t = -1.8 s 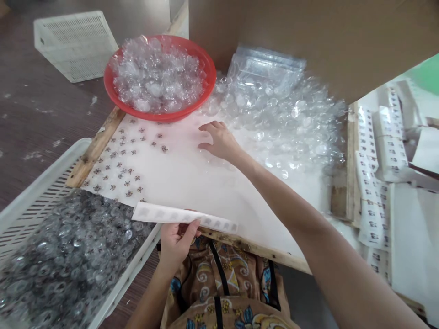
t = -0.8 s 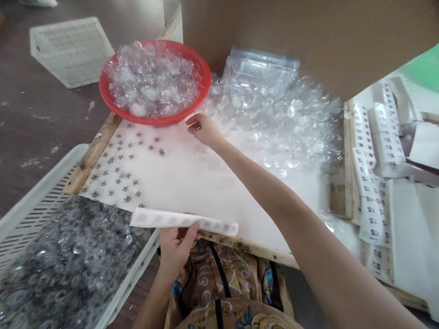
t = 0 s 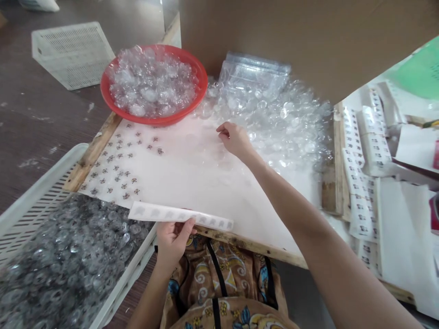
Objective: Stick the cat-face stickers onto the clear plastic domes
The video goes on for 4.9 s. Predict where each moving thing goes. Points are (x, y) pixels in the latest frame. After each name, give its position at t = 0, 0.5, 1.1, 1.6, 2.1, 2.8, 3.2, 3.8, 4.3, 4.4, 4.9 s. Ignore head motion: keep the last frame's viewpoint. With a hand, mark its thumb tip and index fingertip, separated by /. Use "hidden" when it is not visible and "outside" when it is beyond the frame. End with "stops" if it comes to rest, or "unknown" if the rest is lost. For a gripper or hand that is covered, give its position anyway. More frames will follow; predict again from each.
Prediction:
right hand: (222, 136)/(215, 133) (216, 135)/(213, 134) (228, 136)/(221, 135) (231, 154)/(224, 148) (240, 162)/(234, 160) (236, 176)/(229, 174) (241, 163)/(233, 162) (239, 150)/(231, 150) (233, 150)/(230, 146) (219, 152)/(214, 147) (207, 143)/(199, 141)

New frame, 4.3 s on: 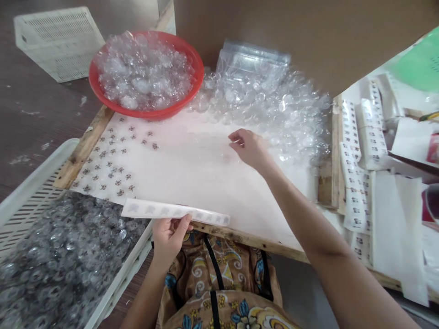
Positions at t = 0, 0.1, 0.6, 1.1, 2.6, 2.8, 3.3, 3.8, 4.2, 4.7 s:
white sticker backing strip: (176, 213) (174, 213) (175, 213) (175, 213) (175, 212) (175, 212) (174, 214) (167, 255) (165, 212) (173, 209)
white cover paper strip: (176, 211) (175, 211) (174, 211) (174, 211) (176, 211) (177, 211) (175, 211) (167, 256) (165, 211) (173, 204)
left hand: (189, 217)/(189, 214) (189, 216)/(189, 212) (189, 216)/(189, 214) (189, 217)/(189, 216) (189, 215)/(188, 211) (190, 215)/(188, 211) (189, 215)/(187, 212) (188, 235)/(194, 234) (179, 210)/(178, 206) (187, 204)/(181, 193)
right hand: (229, 145)/(226, 141) (215, 147)/(209, 142) (203, 138)/(194, 136) (227, 154)/(223, 153) (241, 175)/(239, 169) (242, 175)/(235, 173) (245, 165)/(240, 161) (216, 210)/(207, 204) (218, 213)/(216, 190) (213, 196)/(215, 204)

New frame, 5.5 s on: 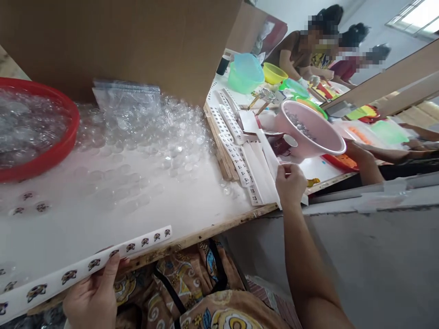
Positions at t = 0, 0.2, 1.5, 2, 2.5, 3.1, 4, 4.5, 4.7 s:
white sticker backing strip: (86, 267) (83, 272) (87, 268) (82, 272) (32, 318) outside outside outside outside
white cover paper strip: (274, 166) (260, 169) (258, 165) (256, 180) hidden hidden hidden hidden hidden
cat-face sticker: (167, 233) (166, 235) (166, 232) (158, 230) (109, 230) (65, 245) (90, 227) (46, 253) (46, 253)
cat-face sticker: (157, 237) (156, 240) (157, 237) (150, 235) (113, 237) (81, 250) (101, 259) (89, 261) (79, 262)
cat-face sticker: (145, 241) (142, 245) (145, 241) (133, 242) (80, 256) (36, 280) (60, 286) (46, 292) (41, 291)
cat-face sticker: (130, 247) (128, 251) (132, 247) (123, 249) (83, 267) (50, 289) (79, 286) (65, 292) (60, 293)
cat-face sticker: (115, 253) (112, 257) (117, 254) (105, 259) (60, 288) (25, 316) (61, 306) (44, 316) (40, 317)
cat-face sticker: (94, 264) (91, 269) (97, 264) (82, 271) (31, 318) outside outside outside outside
cat-face sticker: (69, 276) (65, 282) (72, 276) (54, 288) outside outside outside outside outside
cat-face sticker: (37, 292) (32, 299) (41, 293) (18, 307) outside outside outside outside outside
cat-face sticker: (2, 309) outside (5, 310) outside outside outside outside outside outside
left hand: (118, 252)/(109, 247) (117, 255)/(108, 252) (122, 254)/(114, 252) (105, 256)/(103, 257) (80, 272)/(83, 262) (46, 292)/(57, 283) (77, 289)/(84, 280) (62, 297)/(72, 286) (57, 297)/(67, 285)
right hand: (280, 167)/(279, 168) (267, 169)/(266, 167) (261, 173)/(259, 174) (203, 186)/(201, 178) (125, 228)/(121, 230) (97, 223)/(96, 229) (107, 216)/(104, 221) (88, 253)/(87, 253) (83, 251)/(86, 255)

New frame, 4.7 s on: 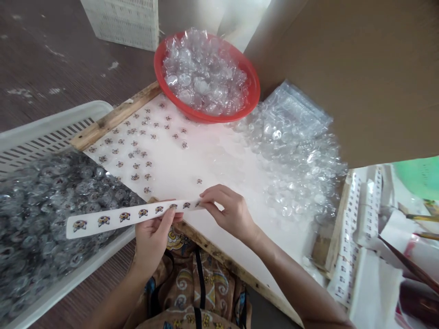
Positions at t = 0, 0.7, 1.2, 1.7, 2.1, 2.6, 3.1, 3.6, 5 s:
white sticker backing strip: (143, 213) (145, 211) (145, 211) (145, 211) (144, 208) (145, 207) (146, 207) (150, 205) (151, 203)
cat-face sticker: (199, 203) (220, 167) (218, 170) (210, 172) (202, 173) stops
cat-face sticker: (187, 205) (188, 204) (188, 205) (189, 204) (194, 195) (214, 158) (202, 160) (195, 166) (195, 166)
cat-face sticker: (173, 207) (176, 206) (176, 205) (176, 205) (173, 202) (175, 203) (174, 204) (176, 203) (215, 153)
cat-face sticker: (159, 209) (162, 208) (162, 207) (162, 207) (159, 204) (161, 204) (160, 205) (163, 203) (165, 202)
cat-face sticker: (143, 212) (146, 210) (146, 210) (148, 210) (144, 207) (146, 207) (146, 206) (151, 204) (151, 202)
cat-face sticker: (124, 217) (128, 214) (128, 213) (130, 213) (126, 210) (128, 210) (129, 209) (134, 206) (135, 202)
cat-face sticker: (104, 220) (108, 216) (108, 216) (109, 217) (106, 213) (108, 213) (108, 212) (115, 207) (116, 201)
cat-face sticker: (80, 225) (85, 221) (85, 220) (85, 221) (83, 216) (85, 215) (86, 214) (94, 208) (96, 202)
left hand: (174, 209)/(175, 205) (176, 209)/(177, 205) (176, 208)/(177, 205) (178, 207)/(178, 205) (175, 205)/(176, 205) (176, 205)/(177, 205) (177, 206)/(177, 205) (165, 204)/(180, 209) (168, 203)/(180, 211)
right hand: (204, 199)/(203, 203) (222, 168)/(226, 170) (220, 169)/(222, 171) (199, 184)/(198, 183) (200, 187)/(200, 191) (215, 155)/(219, 157) (208, 158)/(204, 151) (182, 197)/(180, 203) (217, 155)/(213, 155)

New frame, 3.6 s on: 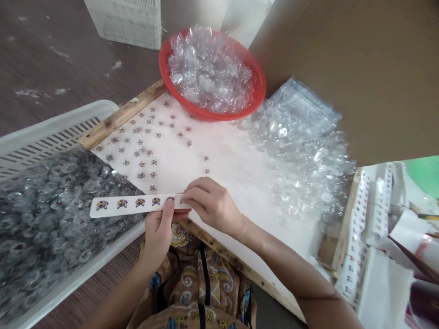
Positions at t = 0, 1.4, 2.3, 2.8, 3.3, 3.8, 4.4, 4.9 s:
white sticker backing strip: (156, 202) (157, 200) (157, 201) (160, 201) (171, 201) (176, 200) (176, 200) (173, 198)
cat-face sticker: (182, 200) (219, 151) (217, 152) (189, 164) stops
cat-face sticker: (169, 200) (171, 199) (171, 199) (172, 200) (188, 200) (222, 136) (215, 138) (209, 140)
cat-face sticker: (156, 201) (156, 200) (157, 199) (157, 200) (175, 199) (177, 199) stops
cat-face sticker: (140, 203) (141, 199) (141, 198) (142, 199) (161, 200) (164, 198) (165, 197) (167, 196)
cat-face sticker: (122, 204) (123, 199) (124, 198) (125, 198) (145, 201) (148, 197) (149, 197) (152, 194)
cat-face sticker: (102, 205) (104, 199) (104, 197) (105, 198) (127, 202) (131, 196) (132, 195) (135, 193)
left hand: (171, 201)/(185, 206) (174, 201)/(185, 209) (175, 200)/(185, 210) (175, 200)/(180, 192) (171, 202)/(181, 206) stops
right hand: (188, 194)/(185, 200) (221, 153)/(217, 153) (221, 153)/(219, 153) (202, 163)/(197, 159) (194, 200)/(188, 202) (223, 133)/(229, 134) (217, 137)/(218, 138) (183, 189)/(181, 188)

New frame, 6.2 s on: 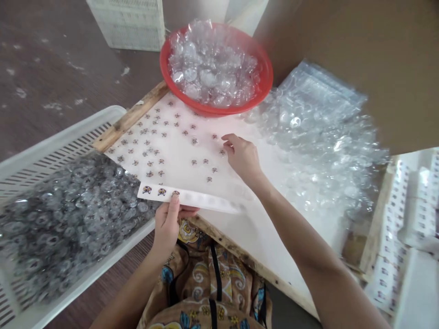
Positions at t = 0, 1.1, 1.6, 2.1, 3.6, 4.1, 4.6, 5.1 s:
white sticker backing strip: (189, 197) (189, 198) (191, 199) (188, 200) (163, 190) (193, 200) stops
cat-face sticker: (176, 194) (240, 171) (221, 167) (213, 177) stops
cat-face sticker: (162, 192) (166, 190) (168, 190) (167, 192) (220, 160) stops
cat-face sticker: (147, 189) (152, 186) (154, 187) (153, 191) (157, 184) (241, 176) (250, 192) (236, 187)
left hand: (176, 195)/(190, 203) (194, 201)/(196, 203) (195, 202)/(197, 206) (193, 208)/(181, 219) (196, 205)/(191, 219) (198, 203)/(198, 208) stops
right hand: (225, 148)/(218, 142) (242, 170)/(245, 173) (226, 165)/(220, 161) (168, 191)/(169, 196) (164, 179)/(163, 179) (242, 175)/(247, 179) (253, 192)/(255, 195) (241, 186)/(237, 190)

